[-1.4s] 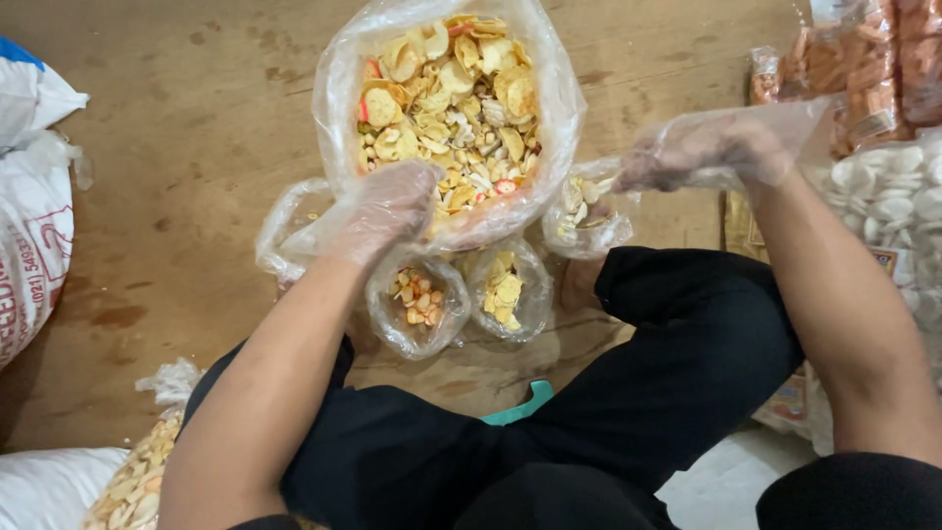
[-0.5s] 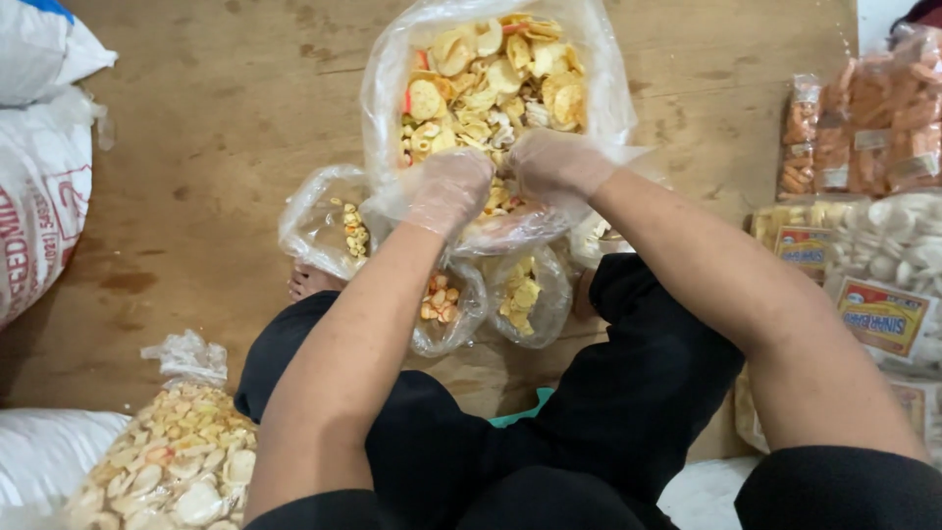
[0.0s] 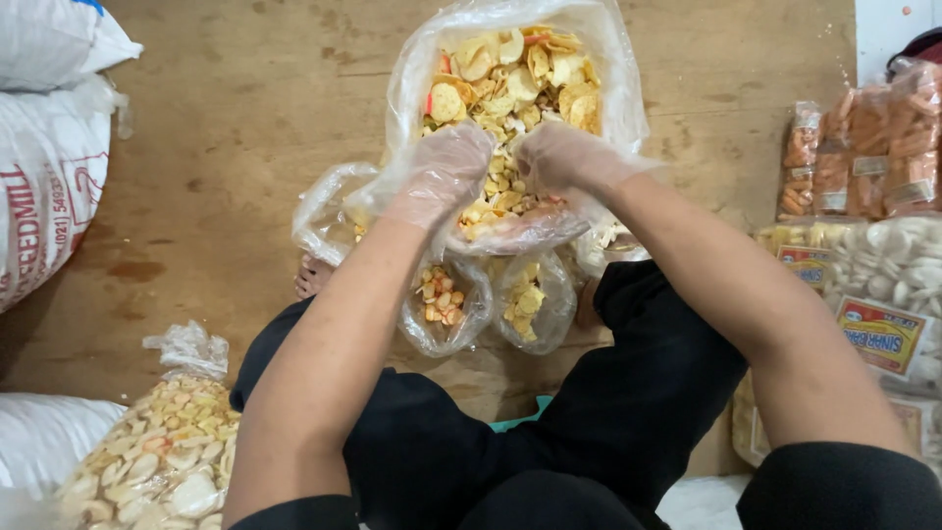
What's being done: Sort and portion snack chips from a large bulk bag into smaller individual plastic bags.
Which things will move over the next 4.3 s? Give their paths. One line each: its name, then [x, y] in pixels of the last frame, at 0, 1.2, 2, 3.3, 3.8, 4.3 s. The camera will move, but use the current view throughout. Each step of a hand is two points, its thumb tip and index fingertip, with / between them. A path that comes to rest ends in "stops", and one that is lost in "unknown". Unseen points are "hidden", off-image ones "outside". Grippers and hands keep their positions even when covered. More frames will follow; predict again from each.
red-rimmed round chip: [574, 177] [574, 177] [574, 177] [542, 154] [549, 148] [528, 161]
left hand: [465, 160]/[465, 164] [592, 184]/[572, 172] [456, 105]/[479, 86] [436, 118]/[473, 123] [457, 272]/[429, 289] [511, 210]/[479, 185]
right hand: [529, 192]/[531, 188] [612, 171]/[598, 171] [614, 153]/[585, 156] [537, 153]/[533, 157] [544, 153]/[539, 155] [525, 177]/[530, 165]

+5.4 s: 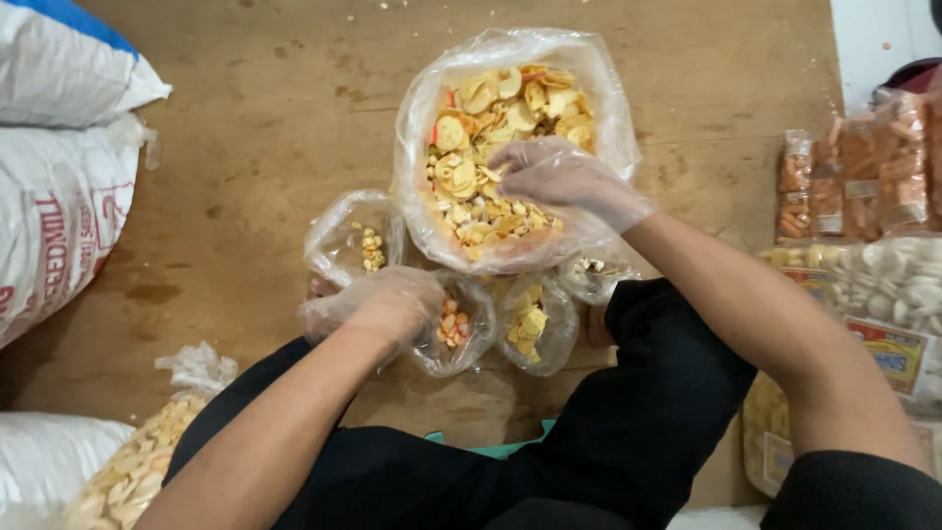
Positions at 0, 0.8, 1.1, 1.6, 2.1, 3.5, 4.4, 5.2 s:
left hand: [449, 321]/[434, 306] [447, 241]/[436, 253] [447, 214]/[433, 209] [509, 192]/[490, 174] [544, 193]/[524, 180] [442, 306]/[434, 298] [504, 252]/[484, 242] [433, 311]/[428, 274]
right hand: [494, 203]/[486, 181] [461, 144]/[455, 164] [493, 178]/[491, 166] [533, 174]/[526, 172] [540, 166]/[544, 151] [537, 110]/[535, 110] [515, 219]/[513, 230] [476, 148]/[476, 154]

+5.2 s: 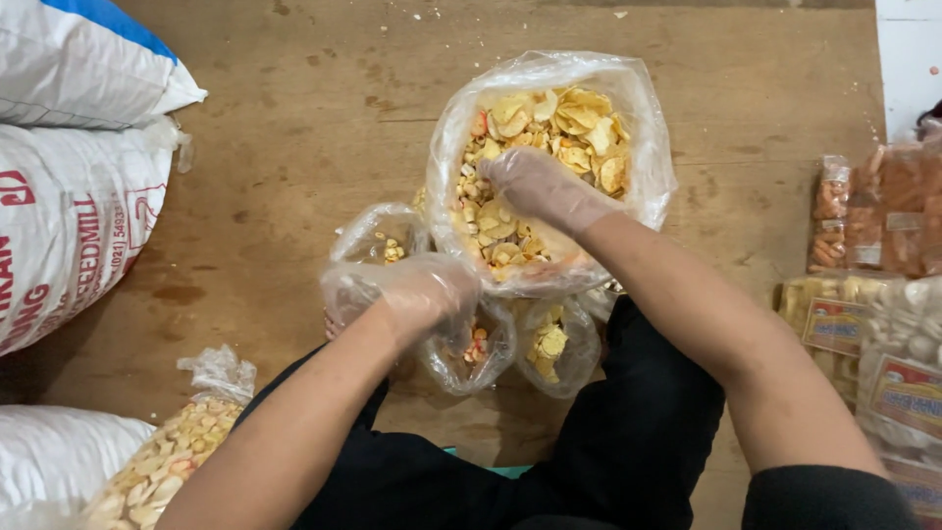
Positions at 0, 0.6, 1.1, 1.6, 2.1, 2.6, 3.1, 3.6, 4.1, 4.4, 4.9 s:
left hand: [451, 354]/[447, 314] [539, 207]/[518, 198] [474, 306]/[465, 302] [437, 313]/[434, 302] [481, 215]/[455, 203] [460, 255]/[453, 230] [415, 321]/[413, 301] [429, 278]/[424, 274] [487, 200]/[467, 192] [515, 186]/[494, 197] [549, 168]/[534, 170]
right hand: [501, 188]/[500, 192] [527, 195]/[529, 191] [521, 227]/[494, 212] [495, 209]/[497, 222] [496, 193]/[492, 201] [493, 169]/[485, 170] [459, 198]/[456, 190] [460, 182]/[470, 185] [504, 170]/[500, 174] [531, 171]/[524, 176] [557, 147]/[553, 143]

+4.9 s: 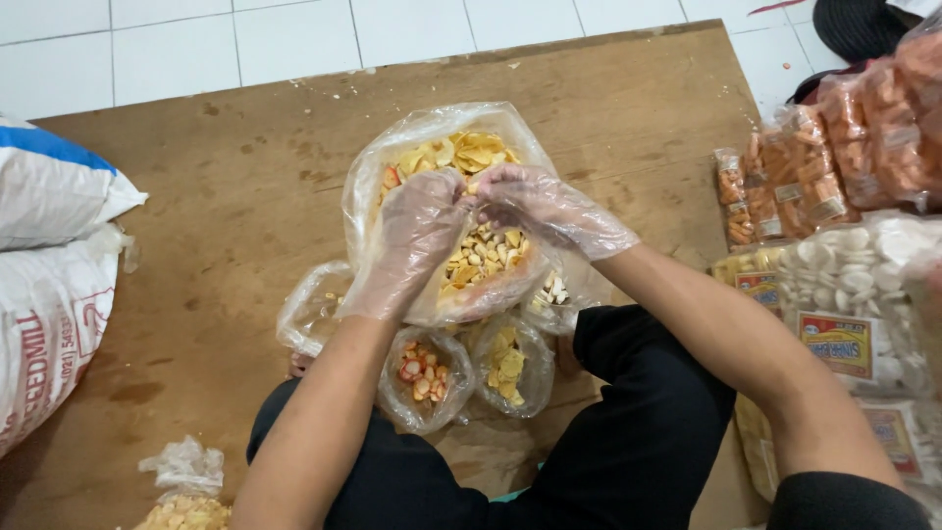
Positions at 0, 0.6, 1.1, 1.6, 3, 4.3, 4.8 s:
left hand: [474, 209]/[462, 213] [489, 203]/[487, 206] [439, 303]/[425, 304] [374, 311]/[364, 302] [373, 233]/[382, 246] [394, 248]/[390, 251] [379, 235]/[375, 242]
right hand: [477, 189]/[475, 187] [477, 191]/[482, 179] [465, 191]/[465, 180] [441, 237]/[433, 240] [579, 225]/[595, 240] [487, 256]/[496, 268] [580, 280]/[581, 280]

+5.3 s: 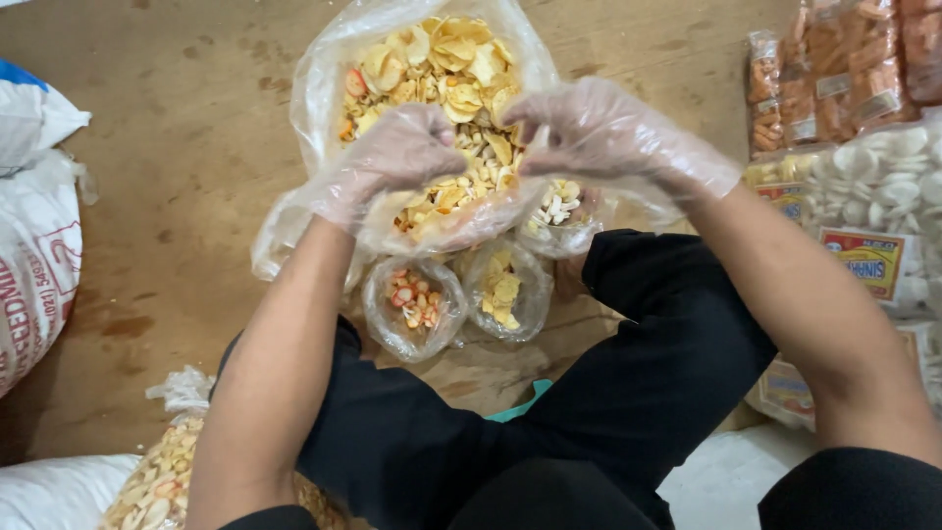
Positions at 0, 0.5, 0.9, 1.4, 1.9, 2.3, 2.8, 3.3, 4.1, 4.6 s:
large round yellow chip: hidden hidden hidden hidden [408, 160] [416, 102] [438, 105] [531, 236] [492, 271] [492, 271]
small yellow chip piece: hidden [569, 174] [562, 194] hidden hidden hidden hidden hidden hidden hidden
left hand: [446, 170]/[439, 165] [436, 183]/[436, 177] [389, 189]/[390, 196] [399, 182]/[404, 193] [379, 161]/[380, 166] [411, 114]/[416, 135] [420, 116]/[413, 136] [412, 113]/[399, 135] [419, 169]/[429, 175] [447, 169]/[435, 171]
right hand: [525, 166]/[496, 123] [567, 193]/[571, 181] [553, 170]/[542, 152] [474, 185]/[445, 176] [451, 95]/[451, 109] [433, 111]/[424, 107] [440, 103]/[433, 101] [522, 225]/[497, 220] [493, 158]/[473, 146] [450, 165]/[442, 152]

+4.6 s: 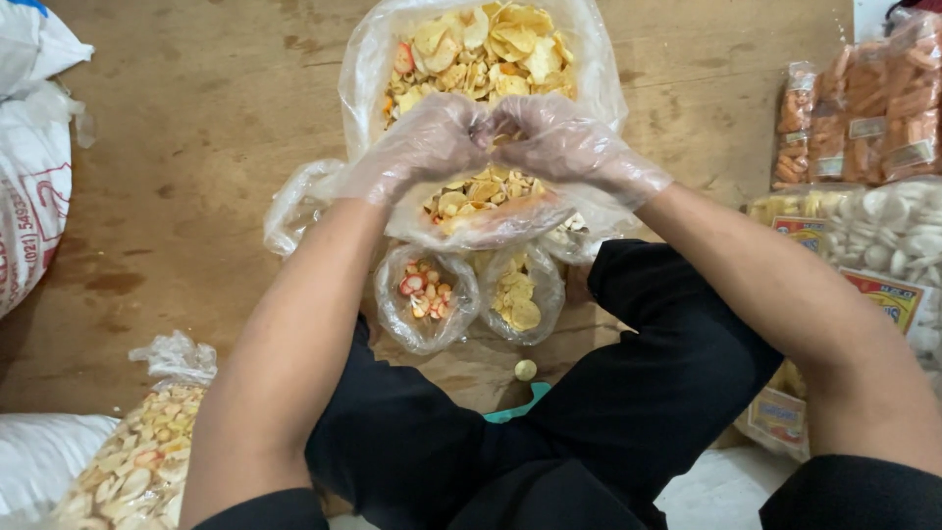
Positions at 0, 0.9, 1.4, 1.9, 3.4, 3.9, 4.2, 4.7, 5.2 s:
small plastic bag of yellow chips: [520, 294] [520, 294] [508, 273] [514, 282] stops
left hand: [491, 161]/[480, 162] [458, 253]/[441, 259] [426, 256]/[412, 256] [409, 224]/[410, 226] [466, 107]/[472, 127] [479, 108]/[482, 126] [471, 107]/[473, 115] [314, 98]/[317, 117] [292, 217]/[293, 215]
right hand: [497, 157]/[489, 142] [543, 364]/[548, 344] [528, 340]/[540, 321] [558, 324]/[558, 305] [499, 125]/[500, 136] [494, 127]/[503, 138] [508, 135]/[513, 145] [506, 129]/[504, 130] [511, 135]/[506, 144]

